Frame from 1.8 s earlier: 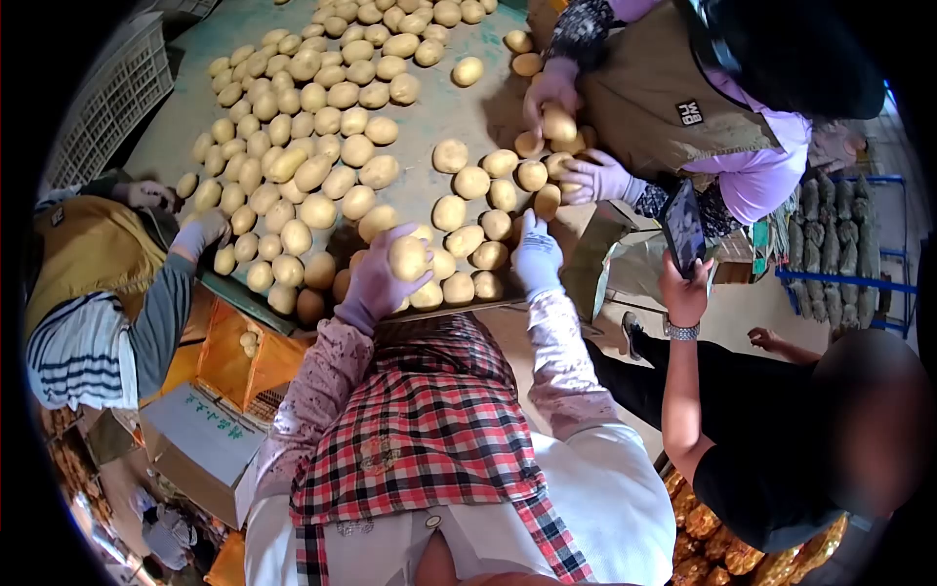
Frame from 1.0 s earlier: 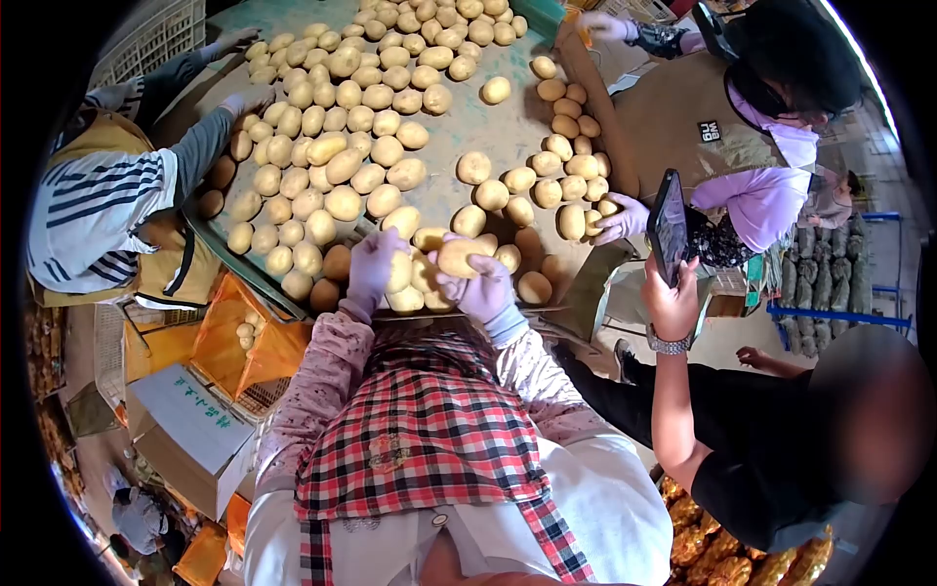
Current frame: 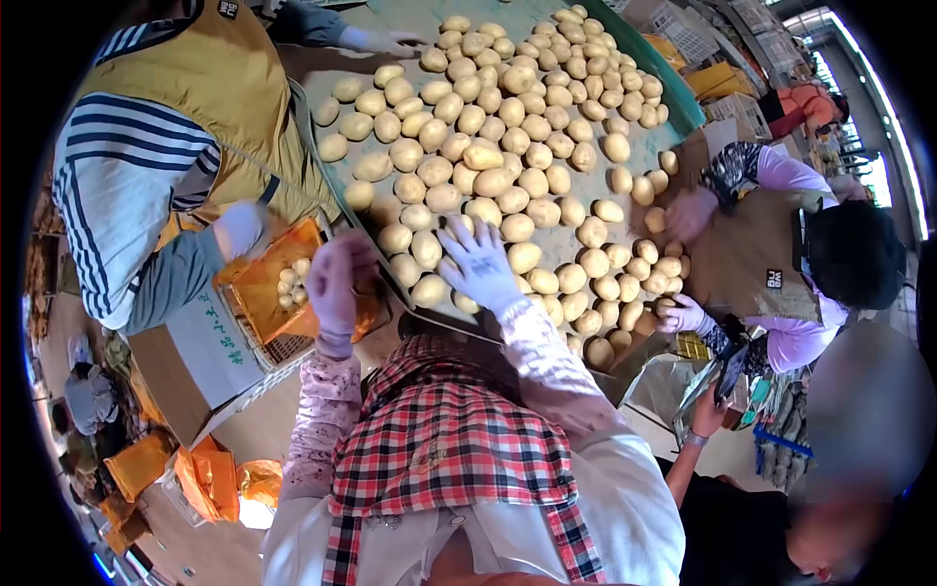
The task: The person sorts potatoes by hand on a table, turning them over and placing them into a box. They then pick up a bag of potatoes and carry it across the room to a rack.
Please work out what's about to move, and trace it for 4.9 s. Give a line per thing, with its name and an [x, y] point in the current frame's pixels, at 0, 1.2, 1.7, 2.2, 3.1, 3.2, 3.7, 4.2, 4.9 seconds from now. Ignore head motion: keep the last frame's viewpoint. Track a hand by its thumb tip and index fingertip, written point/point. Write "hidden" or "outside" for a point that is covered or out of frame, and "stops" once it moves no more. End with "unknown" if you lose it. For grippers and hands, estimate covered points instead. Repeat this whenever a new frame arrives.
yellow potato: hidden [417, 244] [504, 281] [517, 302] [545, 302] [544, 315] [536, 327] [515, 329] [532, 324]
yellow potato: hidden hidden [546, 278] [537, 265] [574, 267] [575, 284] [576, 303] [559, 308] [570, 299]
left hand: [345, 246]/[361, 238] [443, 214]/[426, 216] [513, 262]/[522, 271] [539, 275]/[542, 259] [571, 269]/[575, 266] [559, 272]/[570, 291] [560, 282]/[579, 304] [546, 277]/[566, 312] [555, 307]/[568, 287]
right hand: [443, 262]/[446, 231] [427, 182]/[425, 175] [555, 261]/[545, 255] [550, 251]/[544, 239] [570, 268]/[573, 260] [591, 279]/[589, 271] [598, 310]/[597, 289] [572, 323]/[574, 289] [559, 322]/[580, 274]

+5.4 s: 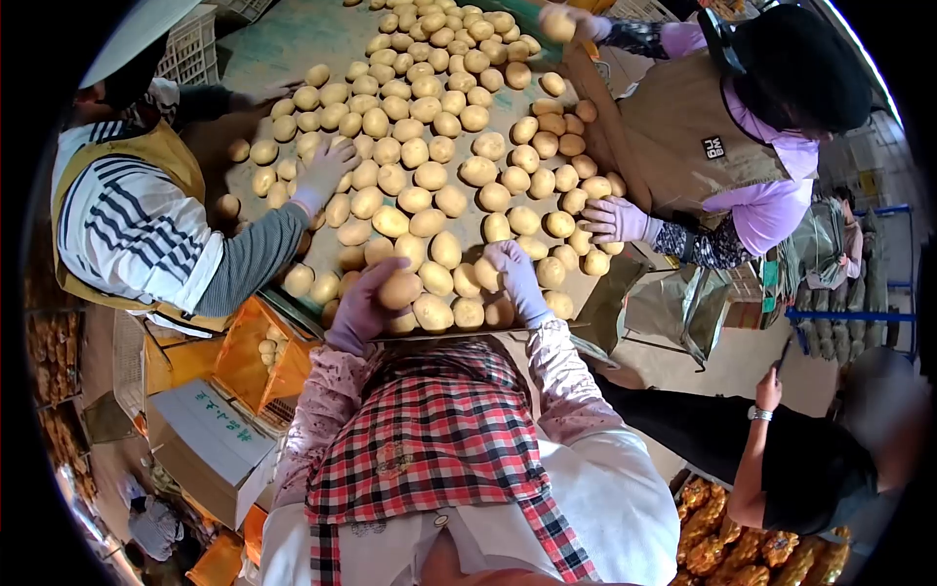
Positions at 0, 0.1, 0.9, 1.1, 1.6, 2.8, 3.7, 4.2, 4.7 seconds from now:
yellow potato: [400, 290] [372, 301] hidden hidden hidden hidden hidden hidden hidden
yellow potato: hidden hidden hidden hidden hidden [362, 313] [407, 259] [405, 271] [372, 280]
left hand: [397, 291]/[406, 266] [376, 293]/[381, 271] [386, 278]/[378, 257] [380, 292]/[363, 264] [400, 289]/[390, 268] [349, 304]/[361, 286] [403, 265]/[407, 241] [373, 269]/[398, 252] [381, 301]/[346, 256]
right hand: [489, 254]/[488, 249] [497, 243]/[495, 241] [461, 250]/[459, 214] [492, 220]/[496, 207] [452, 223]/[452, 214] [404, 207]/[396, 191] [439, 244]/[438, 223] [427, 243]/[412, 240] [382, 289]/[373, 246]

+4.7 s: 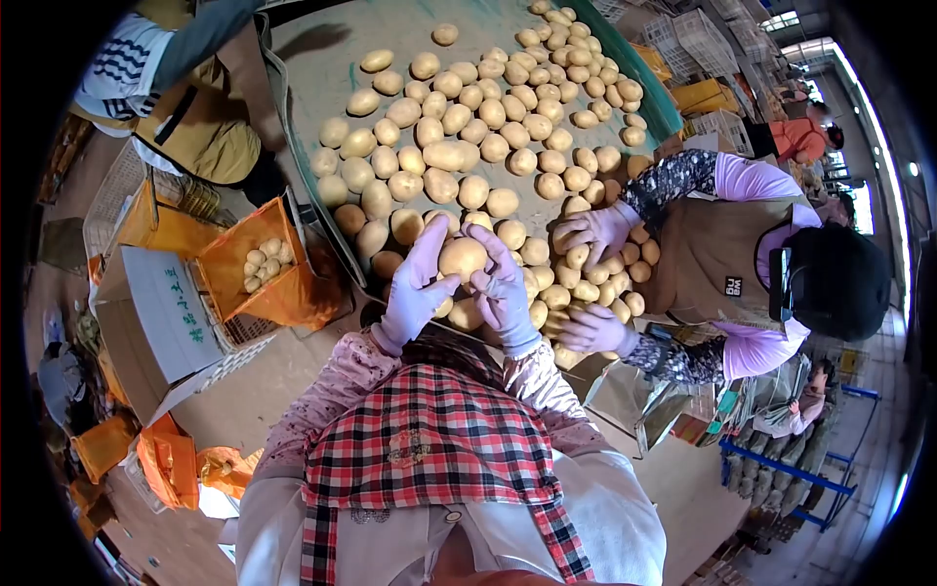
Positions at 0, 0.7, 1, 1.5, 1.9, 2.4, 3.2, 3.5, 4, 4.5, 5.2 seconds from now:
yellow potato: [463, 259] [384, 247] [362, 214] [258, 298] hidden hidden hidden hidden hidden hidden hidden
yellow potato: hidden hidden [397, 184] [266, 256] hidden hidden hidden hidden hidden hidden hidden
yellow potato: hidden hidden hidden hidden hidden hidden [469, 230] [484, 229] [510, 266] [465, 261] hidden
left hand: [460, 282]/[448, 223] [385, 217]/[391, 217] [359, 179]/[375, 179] [240, 271]/[258, 253] [286, 214]/[301, 198] [451, 273]/[447, 228] [251, 226]/[259, 221] [269, 235]/[276, 219] [449, 266]/[444, 228] [472, 275]/[484, 250] [383, 214]/[377, 194]
right hand: [478, 274]/[475, 229] [513, 261]/[512, 245] [405, 192]/[396, 174] [389, 239]/[384, 210] [441, 275]/[440, 253] [541, 243]/[549, 221] [474, 253]/[465, 216] [481, 254]/[486, 212] [513, 272]/[509, 242] [505, 287]/[507, 264] [555, 257]/[566, 242]

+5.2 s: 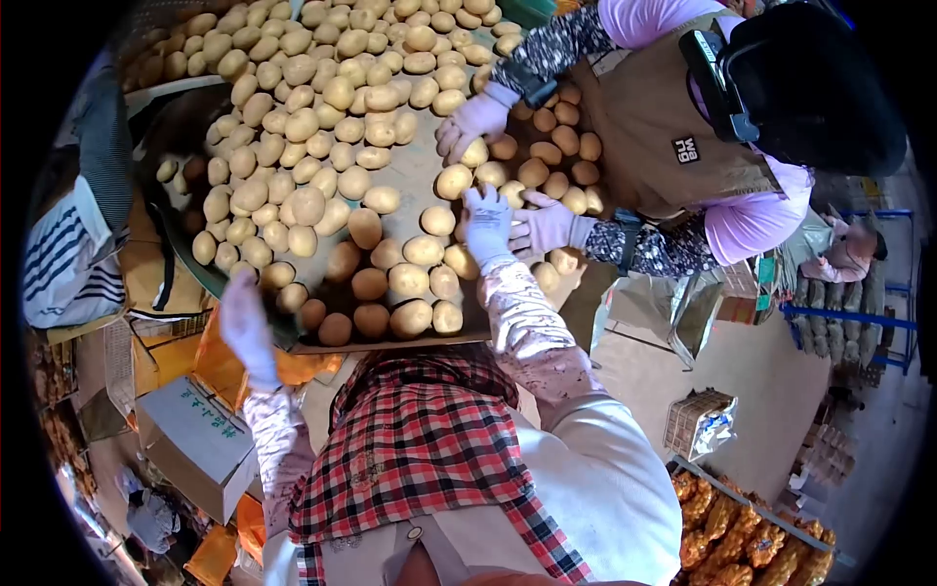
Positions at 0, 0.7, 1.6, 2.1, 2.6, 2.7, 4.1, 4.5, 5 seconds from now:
left hand: [250, 291]/[243, 274] [413, 271]/[422, 263] [363, 265]/[357, 249] [410, 266]/[387, 233] [375, 233]/[355, 208] [428, 267]/[406, 233] [360, 305]/[341, 282] [430, 299]/[420, 268] [458, 283]/[471, 267]
right hand: [465, 216]/[469, 196] [459, 195]/[466, 171] [336, 204]/[331, 181] [391, 118]/[395, 97] [413, 223]/[408, 205] [416, 189]/[418, 175] [538, 284]/[537, 267] [509, 255]/[529, 238] [554, 264]/[532, 252]

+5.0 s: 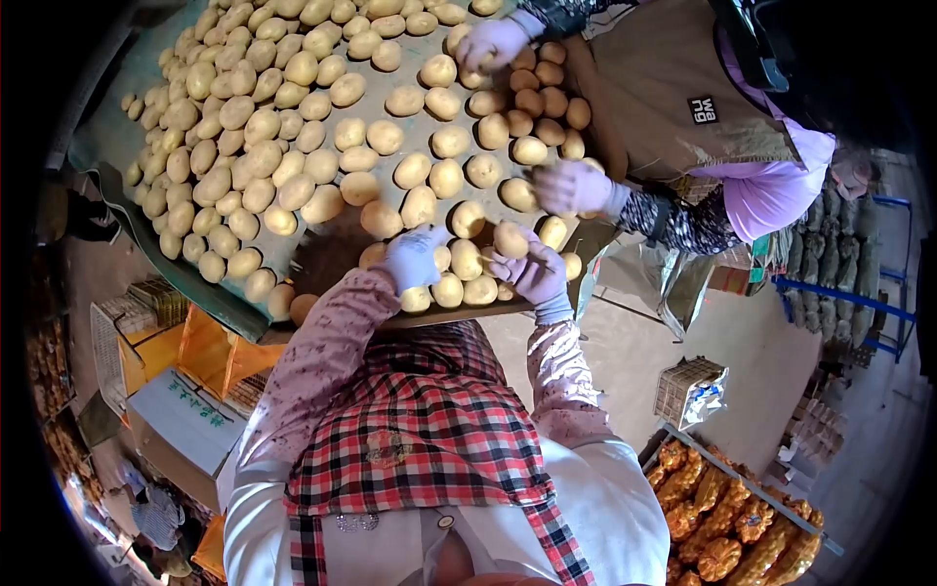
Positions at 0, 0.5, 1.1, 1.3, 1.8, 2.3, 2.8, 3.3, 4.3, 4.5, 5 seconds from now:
yellow potato: [509, 240] [385, 232] [366, 248] [366, 250] [190, 385] hidden hidden hidden hidden hidden hidden
yellow potato: hidden [408, 182] [407, 214] [419, 214] [374, 255] [246, 322] [268, 286] [276, 272] [312, 311] [306, 320] [304, 352]
yellow potato: hidden hidden hidden hidden hidden hidden hidden [353, 199] [304, 271] [294, 278] [284, 299]
left hand: [431, 260]/[445, 241] [366, 225]/[397, 206] [384, 254]/[374, 218] [385, 261]/[366, 223] [172, 382]/[180, 367] [202, 343]/[213, 314] [252, 278]/[261, 248] [257, 268]/[264, 244] [279, 272]/[318, 267] [276, 283]/[309, 270] [295, 319]/[265, 275]
right hand: [534, 238]/[510, 224] [409, 185]/[406, 167] [422, 232]/[393, 191] [430, 219]/[412, 193] [362, 219]/[343, 229] [255, 315]/[234, 304] [405, 227]/[406, 220] [346, 189]/[345, 182] [299, 244]/[289, 232] [284, 284]/[271, 252] [275, 270]/[272, 254]

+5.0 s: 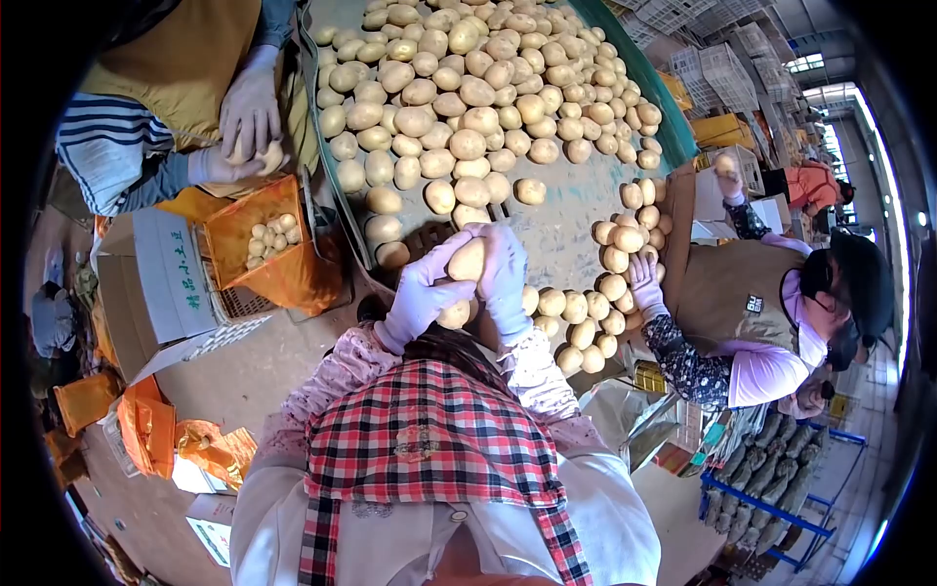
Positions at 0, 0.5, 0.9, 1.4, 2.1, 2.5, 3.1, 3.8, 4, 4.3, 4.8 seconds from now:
yellow potato: [454, 311] [361, 339] [154, 335] [253, 285] [393, 265] [442, 239] [469, 248] [472, 277] [475, 286] [471, 304] [456, 301]
yellow potato: [468, 261] [356, 289] [134, 322] hidden hidden hidden hidden hidden hidden hidden hidden
yellow potato: hidden hidden hidden hidden [407, 172] [466, 197] [490, 221] [507, 252] [504, 257] [496, 267] [476, 258]
left hand: [473, 282]/[472, 232] [327, 287]/[373, 276] [127, 333]/[135, 317] [244, 248]/[271, 245] [391, 226]/[410, 223] [443, 190]/[468, 200] [491, 252]/[489, 201] [478, 236]/[483, 237] [495, 244]/[504, 238] [504, 280]/[511, 256] [481, 287]/[482, 247]
right hand: [479, 236]/[478, 222] [465, 221]/[470, 231] [368, 213]/[392, 183] [388, 193]/[399, 162] [409, 173]/[409, 160] [472, 215]/[469, 178] [514, 226]/[504, 214] [541, 238]/[509, 227] [519, 243]/[491, 248] [509, 251]/[496, 256] [508, 243]/[502, 235]

